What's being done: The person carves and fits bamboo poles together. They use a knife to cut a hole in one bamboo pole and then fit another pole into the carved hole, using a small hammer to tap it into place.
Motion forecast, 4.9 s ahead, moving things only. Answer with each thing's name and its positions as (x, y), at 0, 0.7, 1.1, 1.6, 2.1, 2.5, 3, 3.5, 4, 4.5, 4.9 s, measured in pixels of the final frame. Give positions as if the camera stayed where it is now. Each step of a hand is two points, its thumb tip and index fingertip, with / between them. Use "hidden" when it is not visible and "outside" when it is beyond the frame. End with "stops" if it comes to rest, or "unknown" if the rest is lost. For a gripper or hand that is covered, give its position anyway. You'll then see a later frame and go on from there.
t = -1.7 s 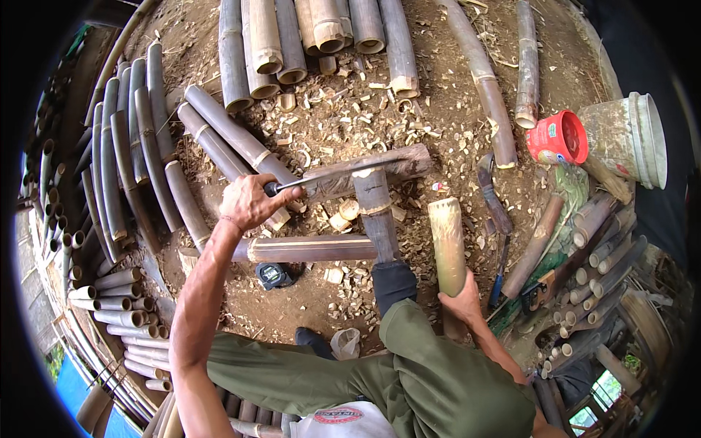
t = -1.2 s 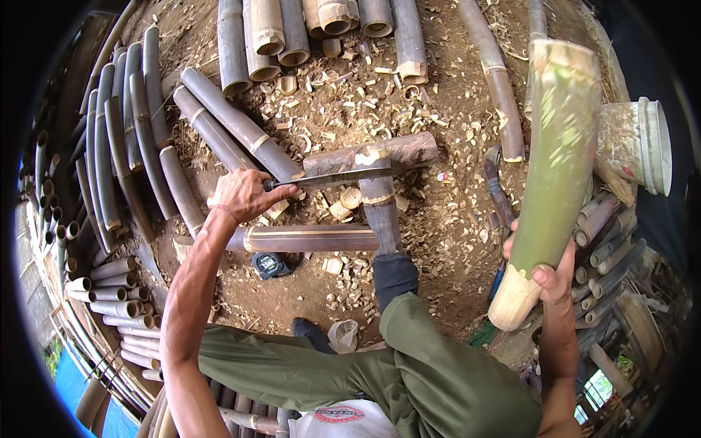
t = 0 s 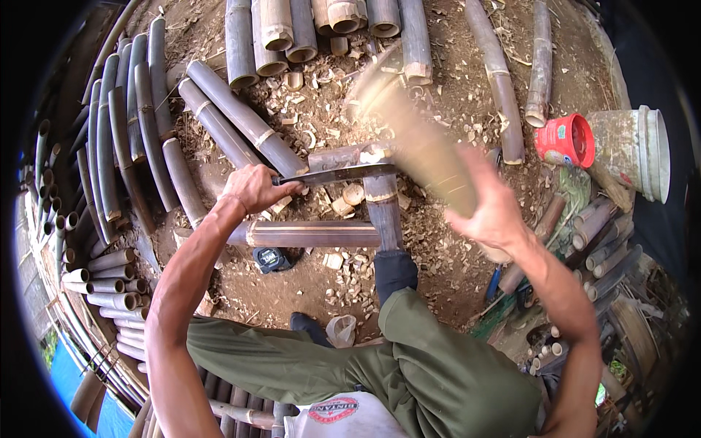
machete with wooden handle: (318, 177) (317, 181) (308, 144) (324, 232) (323, 229) (323, 221) (323, 216) (316, 214) (321, 208) (312, 174) (316, 174)
green bamboo mallet: (429, 155) (431, 150) (512, 143) (486, 160) (452, 167) (408, 267) (418, 254) (412, 260) (416, 285) (435, 294) (511, 193)
left hand: (299, 188)/(266, 191) (301, 194)/(263, 195) (303, 150)/(267, 149) (292, 243)/(287, 234) (289, 239)/(286, 230) (285, 229)/(282, 224) (282, 226)/(279, 223) (282, 222)/(277, 219) (285, 219)/(279, 215) (291, 195)/(275, 195) (294, 180)/(262, 182)
right hand: (458, 200)/(475, 137) (447, 219)/(466, 157) (489, 211)/(517, 146) (481, 225)/(506, 160) (463, 243)/(486, 172) (448, 258)/(420, 242) (456, 237)/(431, 220) (460, 259)/(428, 231) (449, 233)/(428, 223) (469, 314)/(461, 267) (507, 271)/(511, 214)

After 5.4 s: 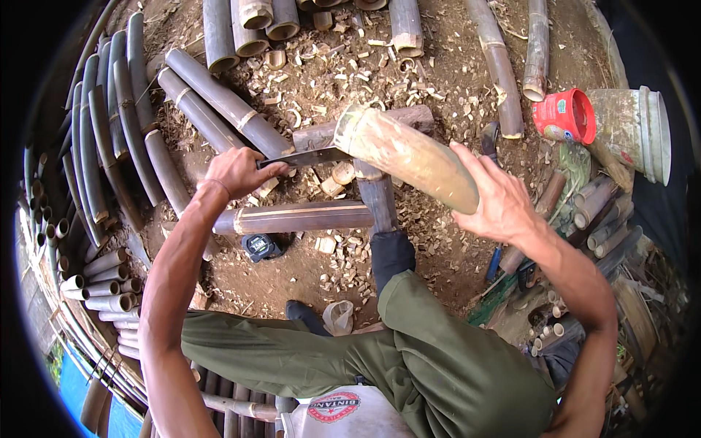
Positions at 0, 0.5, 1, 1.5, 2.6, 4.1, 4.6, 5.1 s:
machete with wooden handle: (300, 159) (309, 158) (306, 192) (263, 101) (277, 101) stops
green bamboo mallet: (422, 166) (439, 136) (422, 147) (445, 236) (445, 242) (640, 309) (617, 241) (621, 221)
blue-handled chisel: (497, 254) (497, 254) (497, 254) (497, 254) (421, 165) (438, 160) (346, 105) (372, 132)
left hand: (286, 167)/(262, 169) (289, 170)/(259, 178) (279, 209)/(273, 194) (260, 133)/(241, 128) (442, 190)/(445, 165) (470, 161)/(458, 156) (396, 88)/(377, 113) (406, 129)/(390, 148)
right hand: (465, 212)/(470, 140) (458, 203)/(454, 135) (471, 197)/(474, 134) (454, 272)/(470, 237) (459, 267)/(477, 246) (534, 314)/(581, 247) (539, 318)/(565, 242) (566, 317)/(571, 233)

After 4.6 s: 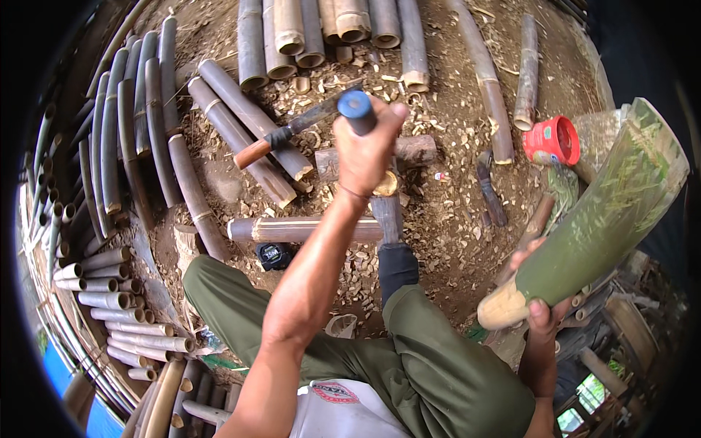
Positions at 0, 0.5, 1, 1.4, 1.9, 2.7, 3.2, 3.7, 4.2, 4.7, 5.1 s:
green bamboo mallet: (592, 224) (589, 203) (485, 133) (427, 153) (454, 141) (556, 106) (480, 42) (478, 105) (539, 138) (544, 120) (514, 95)
blue-handled chisel: (361, 129) (379, 154) (385, 154) (380, 157) (365, 145) (347, 153) (362, 153) (358, 154) (378, 131) (384, 144) (388, 149)
left hand: (408, 114)/(392, 133) (413, 149)/(399, 164) (419, 151)/(412, 158) (418, 153)/(415, 152) (396, 129)/(392, 139) (369, 115)/(364, 131) (389, 124)/(383, 130) (377, 126)/(375, 141) (429, 108)/(411, 118) (426, 129)/(412, 138) (423, 141)/(415, 149)
right hand: (532, 297)/(547, 235) (555, 285)/(550, 222) (495, 233)/(509, 152) (467, 226)/(476, 125) (484, 227)/(497, 129) (568, 164)/(536, 112) (496, 84)/outside (508, 190)/(504, 107) (548, 198)/(535, 159) (554, 148)/(528, 134) (524, 120)/(515, 75)

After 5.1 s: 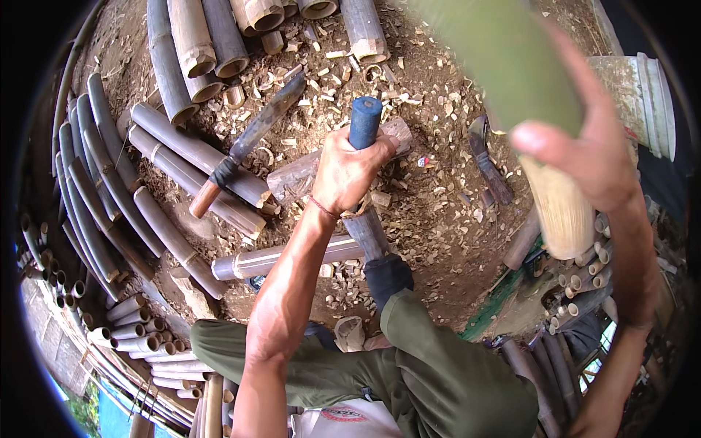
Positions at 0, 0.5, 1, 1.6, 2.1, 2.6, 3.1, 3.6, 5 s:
green bamboo mallet: (520, 82) (527, 145) (546, 142) (354, 86) (399, 104) (504, 51) (349, 43) (486, 210) (398, 231)
blue-handled chisel: (361, 140) (297, 136) (331, 171) (333, 172) (390, 239) (330, 185) (334, 170) (236, 144) (293, 122)
curved carving knife with dark handle: (485, 162) (485, 162) (485, 162) (485, 162) (485, 162) (485, 162) (485, 162) hidden (394, 224)
left hand: (391, 145)/(384, 155) (341, 101)/(330, 119) (369, 163)/(360, 171) (364, 165)/(357, 172) (423, 220)/(403, 223) (364, 167)/(359, 181) (364, 152)/(359, 169) (252, 116)/(253, 123) (375, 205)/(401, 200)
right hand: (538, 138)/(519, 40) (548, 208)/(522, 112) (573, 210)/(542, 129) (454, 178)/(437, 29) (451, 206)/(457, 71) (517, 182)/(520, 4) (425, 157)/(305, 25) (466, 273)/(515, 213) (410, 231)/(400, 212)

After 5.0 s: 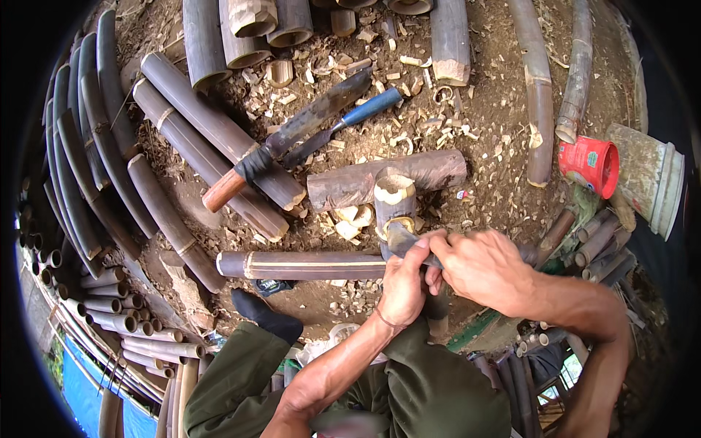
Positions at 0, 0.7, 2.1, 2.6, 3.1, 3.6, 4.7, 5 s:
curved carving knife with dark handle: (422, 251) (413, 265) (430, 270) (361, 262) (360, 271) (393, 254) (393, 282) (377, 278)
left hand: (423, 239)/(444, 237) (419, 253)/(435, 262) (432, 334)/(418, 289) (331, 289)/(323, 266) (339, 301)/(329, 280) (351, 261)/(354, 251) (347, 305)/(346, 293) (333, 305)/(337, 285)
right hand: (450, 271)/(443, 250) (433, 285)/(433, 265) (425, 265)/(418, 273) (368, 241)/(345, 259) (357, 254)/(343, 273) (405, 241)/(385, 242) (390, 276)/(380, 274) (381, 273)/(369, 269)

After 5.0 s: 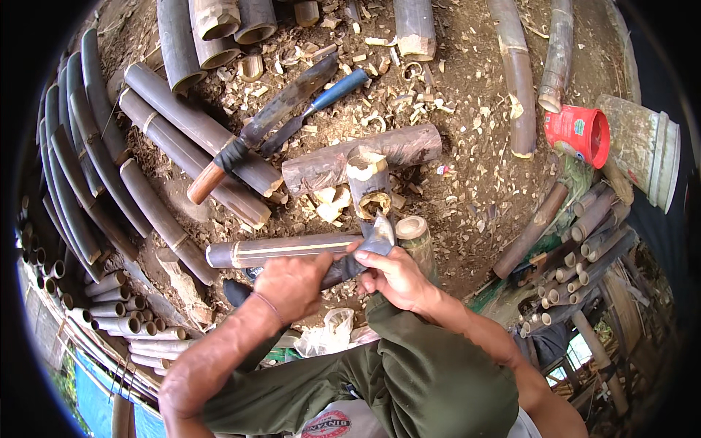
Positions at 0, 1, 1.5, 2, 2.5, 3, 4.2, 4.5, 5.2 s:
curved carving knife with dark handle: (359, 258) (395, 242) (354, 223) (339, 238) (388, 252) (350, 254) (371, 248) (344, 231) (413, 257)
left hand: (318, 288)/(321, 268) (396, 287)/(382, 266) (319, 232)/(307, 228) (305, 251)/(303, 241) (394, 282)/(382, 268) (313, 274)/(313, 259) (373, 282)/(366, 266) (314, 246)/(309, 237) (417, 323)/(376, 274)
right hand: (363, 252)/(351, 250) (388, 245)/(384, 251) (369, 215)/(350, 210) (360, 236)/(339, 229) (385, 240)/(384, 242) (360, 246)/(345, 244) (363, 249)/(364, 250) (357, 221)/(340, 217) (407, 262)/(397, 238)

